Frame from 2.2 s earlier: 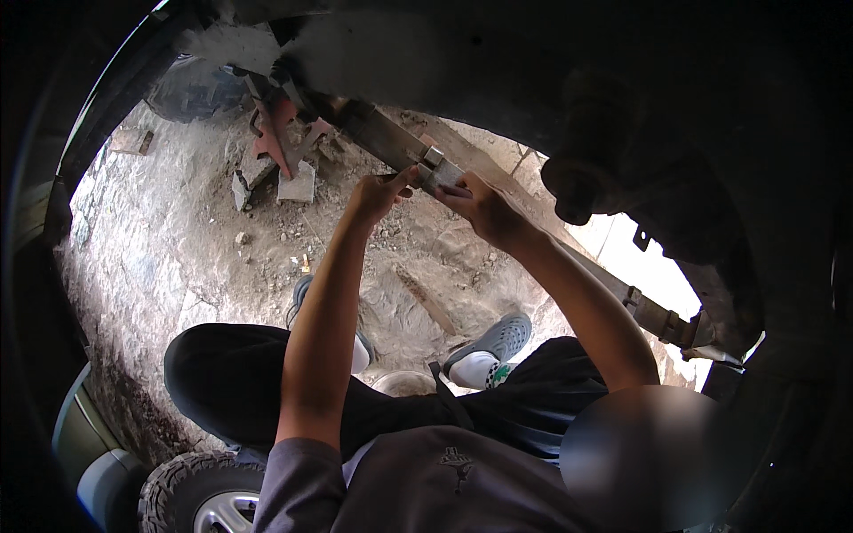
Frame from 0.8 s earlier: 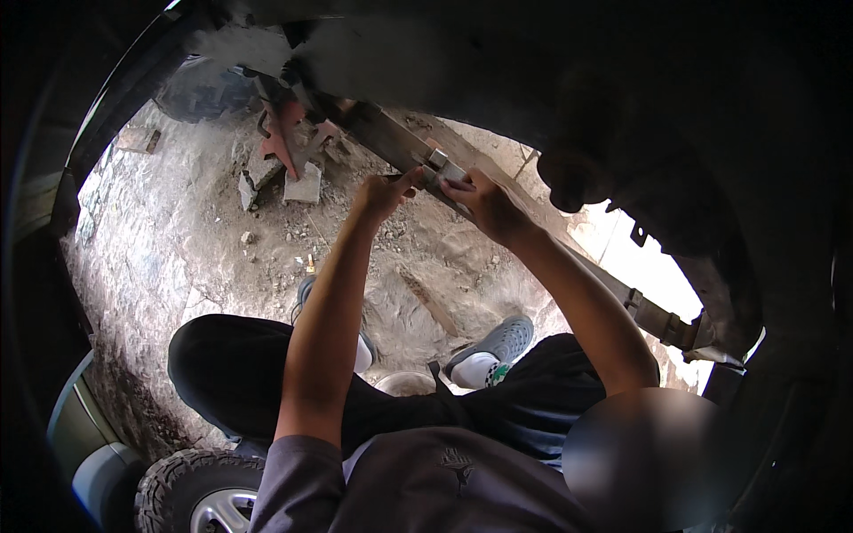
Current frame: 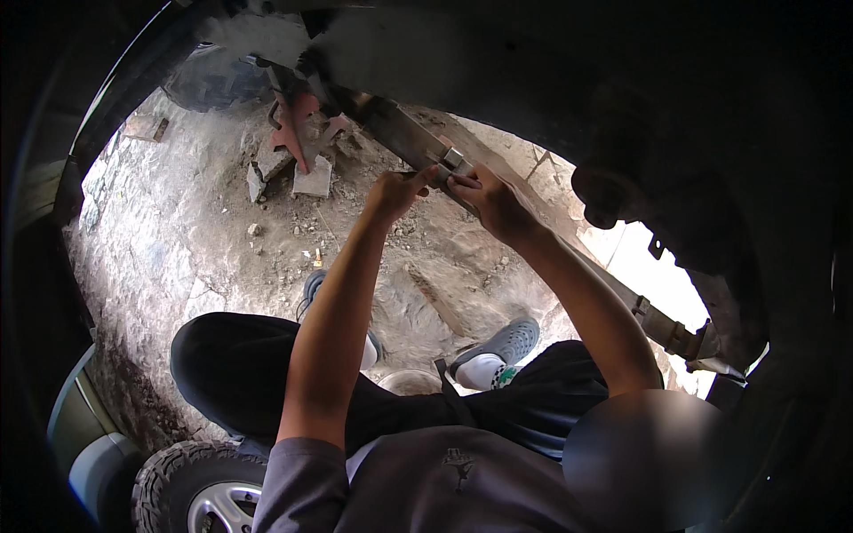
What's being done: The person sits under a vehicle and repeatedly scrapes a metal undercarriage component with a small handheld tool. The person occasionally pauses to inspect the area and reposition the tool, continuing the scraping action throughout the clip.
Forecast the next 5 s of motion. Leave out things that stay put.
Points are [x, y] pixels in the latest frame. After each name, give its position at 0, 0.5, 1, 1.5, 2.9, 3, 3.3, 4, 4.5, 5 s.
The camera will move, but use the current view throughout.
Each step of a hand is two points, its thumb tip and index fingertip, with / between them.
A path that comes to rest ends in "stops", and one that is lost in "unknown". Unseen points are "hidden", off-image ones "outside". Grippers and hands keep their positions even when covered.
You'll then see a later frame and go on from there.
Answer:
dark folded piece of sandpaper: [464, 177] [468, 189] [476, 195] [485, 198] [466, 187] [464, 183] [487, 206] [507, 199] [493, 201] [474, 186]
right hand: [464, 196]/[453, 184] [464, 200]/[452, 190] [470, 206]/[455, 195] [480, 209]/[465, 198] [464, 201]/[450, 188] [460, 196]/[446, 182] [484, 212]/[468, 199] [506, 219]/[495, 200] [492, 216]/[481, 196] [476, 204]/[459, 185]

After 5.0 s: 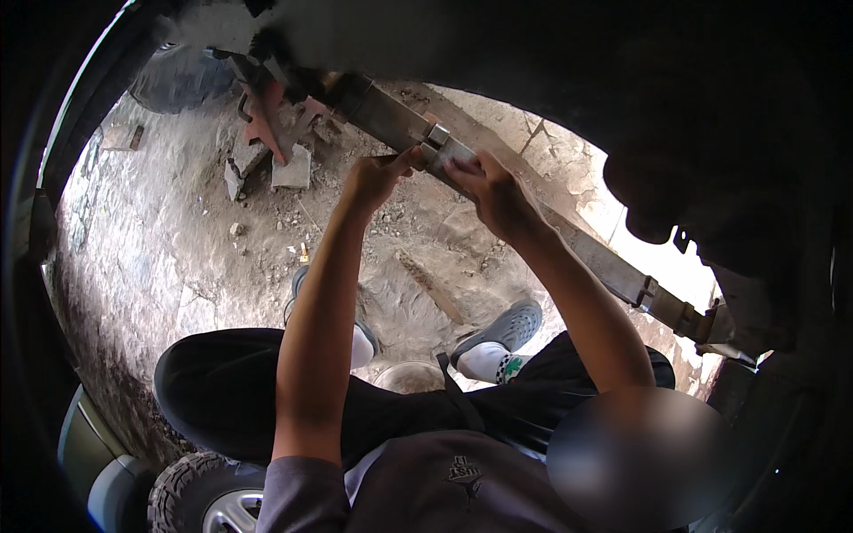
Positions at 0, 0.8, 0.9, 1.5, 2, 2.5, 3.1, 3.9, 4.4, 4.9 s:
dark folded piece of sandpaper: [465, 164] [452, 158] [462, 170] [481, 181] [445, 158] [452, 163] [446, 169] [463, 174] [448, 164] [441, 168]
right hand: [469, 184]/[449, 165] [453, 175]/[439, 166] [465, 184]/[451, 176] [471, 190]/[459, 176] [451, 176]/[435, 160] [441, 172]/[445, 171] [436, 175]/[432, 164] [454, 188]/[455, 162] [437, 183]/[440, 160] [423, 190]/[438, 158]

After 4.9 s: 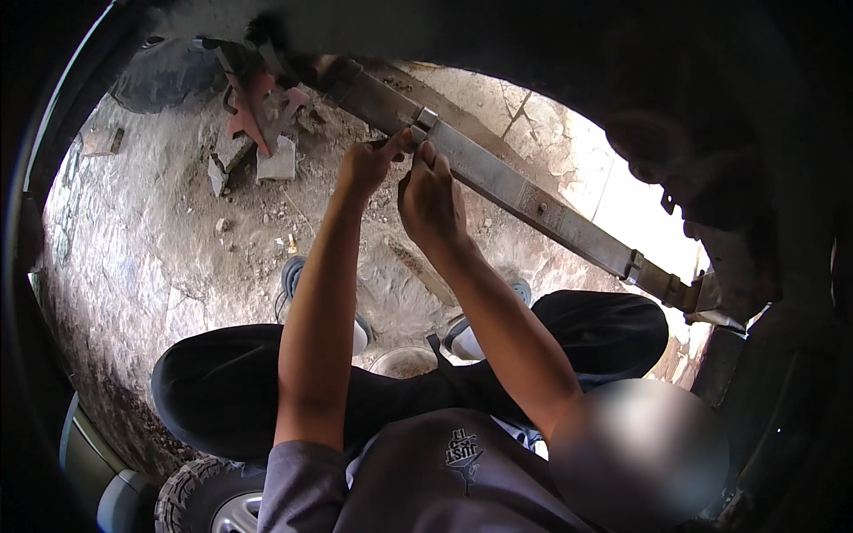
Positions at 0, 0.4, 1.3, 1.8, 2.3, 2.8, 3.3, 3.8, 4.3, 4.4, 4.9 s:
dark folded piece of sandpaper: [428, 151] [430, 146] [437, 137] [444, 132] [445, 133] [500, 193] [496, 230] [498, 226] [456, 136] [457, 137] [449, 146]
right hand: [411, 173]/[424, 142] [418, 169]/[431, 140] [426, 164]/[438, 139] [436, 152]/[441, 129] [439, 152]/[440, 132] [479, 198]/[491, 174] [487, 239]/[491, 213] [487, 232]/[495, 204] [447, 151]/[448, 130] [447, 152]/[448, 131] [451, 162]/[436, 144]

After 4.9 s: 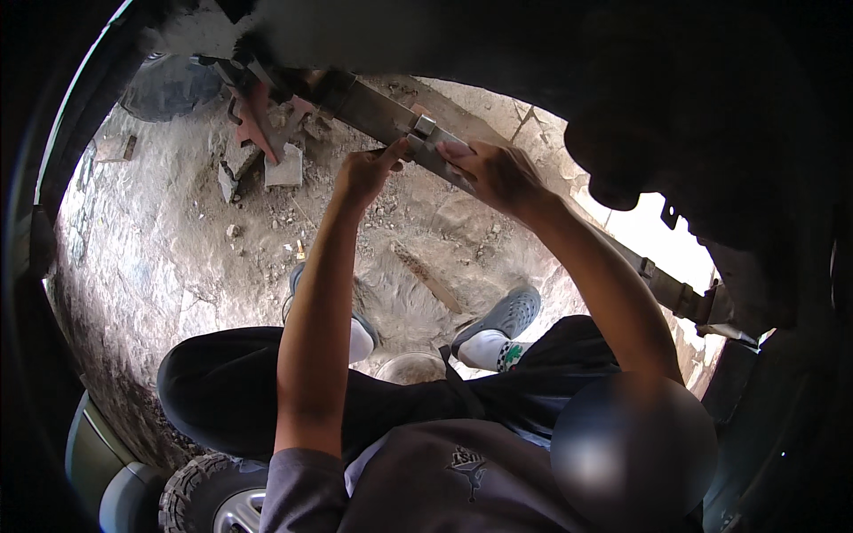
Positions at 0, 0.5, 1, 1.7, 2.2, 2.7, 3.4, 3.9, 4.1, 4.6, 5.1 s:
dark folded piece of sandpaper: [456, 152] [468, 154] [474, 151] [497, 163] [504, 142] [489, 133] [468, 123] [471, 127] [496, 148] [504, 146] [519, 154]
right hand: [458, 169]/[442, 150] [471, 162]/[452, 151] [484, 162]/[467, 151] [495, 176]/[480, 156] [506, 150]/[497, 133] [468, 150]/[469, 114] [455, 142]/[461, 133] [450, 140]/[472, 135] [475, 158]/[490, 154] [469, 148]/[478, 144] [489, 162]/[496, 150]

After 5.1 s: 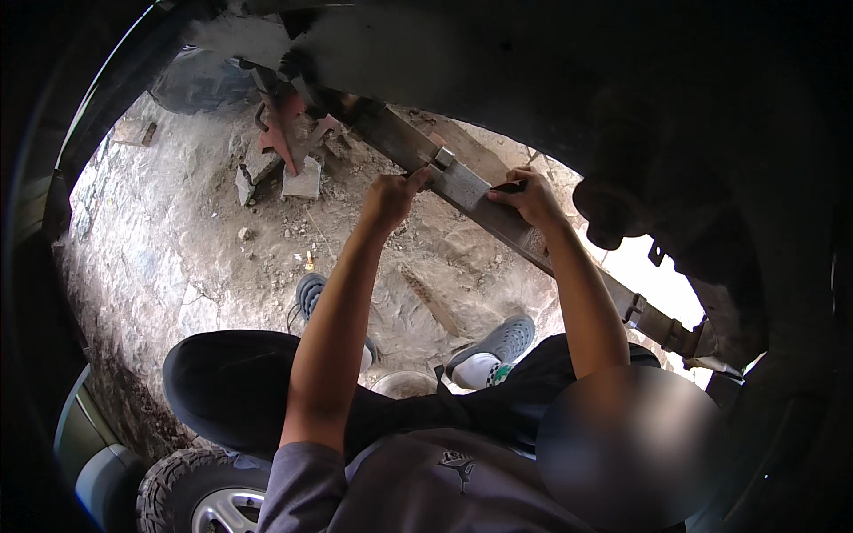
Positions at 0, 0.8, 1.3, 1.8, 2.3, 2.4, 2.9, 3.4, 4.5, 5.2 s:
dark folded piece of sandpaper: [508, 188] [454, 158] [451, 160] [466, 165] [457, 172] [455, 167] [464, 176] [492, 200] [484, 197] [448, 170]
left hand: [417, 171]/[400, 204] [412, 173]/[387, 203] [414, 174]/[391, 201] [417, 175]/[397, 199] [408, 174]/[397, 201] [413, 177]/[400, 201] [411, 176]/[402, 190] [410, 180]/[400, 187] [409, 187]/[397, 193] [414, 178]/[405, 181]
right hand: [479, 195]/[486, 184] [443, 190]/[447, 161] [442, 194]/[446, 151] [445, 189]/[461, 152] [436, 192]/[463, 153] [435, 190]/[468, 147] [435, 193]/[470, 157] [460, 218]/[490, 175] [453, 214]/[481, 165] [426, 192]/[461, 143]

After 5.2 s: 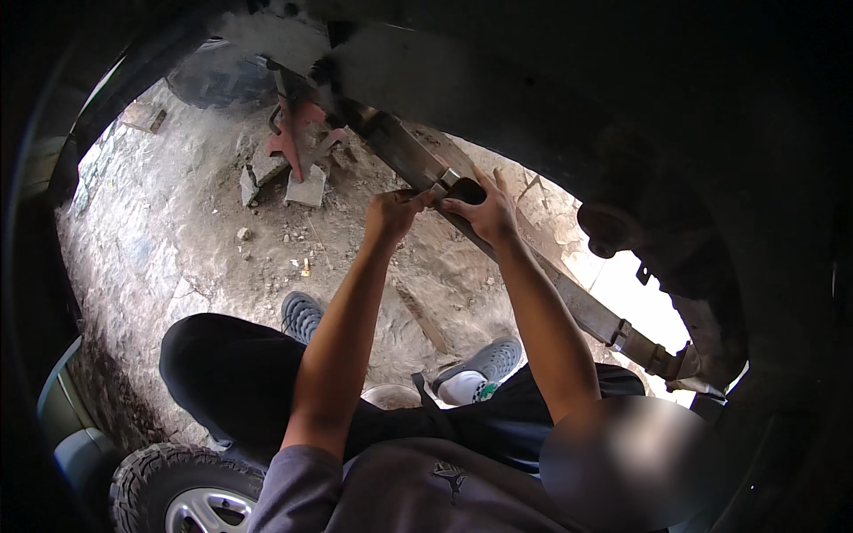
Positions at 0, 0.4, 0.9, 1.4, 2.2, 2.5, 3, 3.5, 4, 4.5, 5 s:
dark folded piece of sandpaper: [465, 192] [484, 211] [492, 213] [499, 217] [507, 239] [475, 301] [448, 301] [444, 297] [446, 299] [457, 294] [475, 219]
left hand: [433, 195]/[424, 198] [431, 198]/[419, 201] [426, 196]/[418, 204] [428, 195]/[413, 220] [412, 251]/[418, 250] [438, 273]/[443, 273] [442, 289]/[444, 288] [434, 284]/[438, 284] [433, 287]/[435, 285] [435, 285]/[435, 284] [418, 266]/[422, 268]
right hand: [443, 210]/[480, 168] [456, 224]/[490, 181] [466, 225]/[494, 184] [473, 228]/[507, 189] [487, 235]/[511, 229] [469, 289]/[474, 289] [447, 304]/[455, 295] [443, 304]/[451, 290] [441, 305]/[443, 297] [449, 297]/[456, 286] [475, 224]/[476, 208]

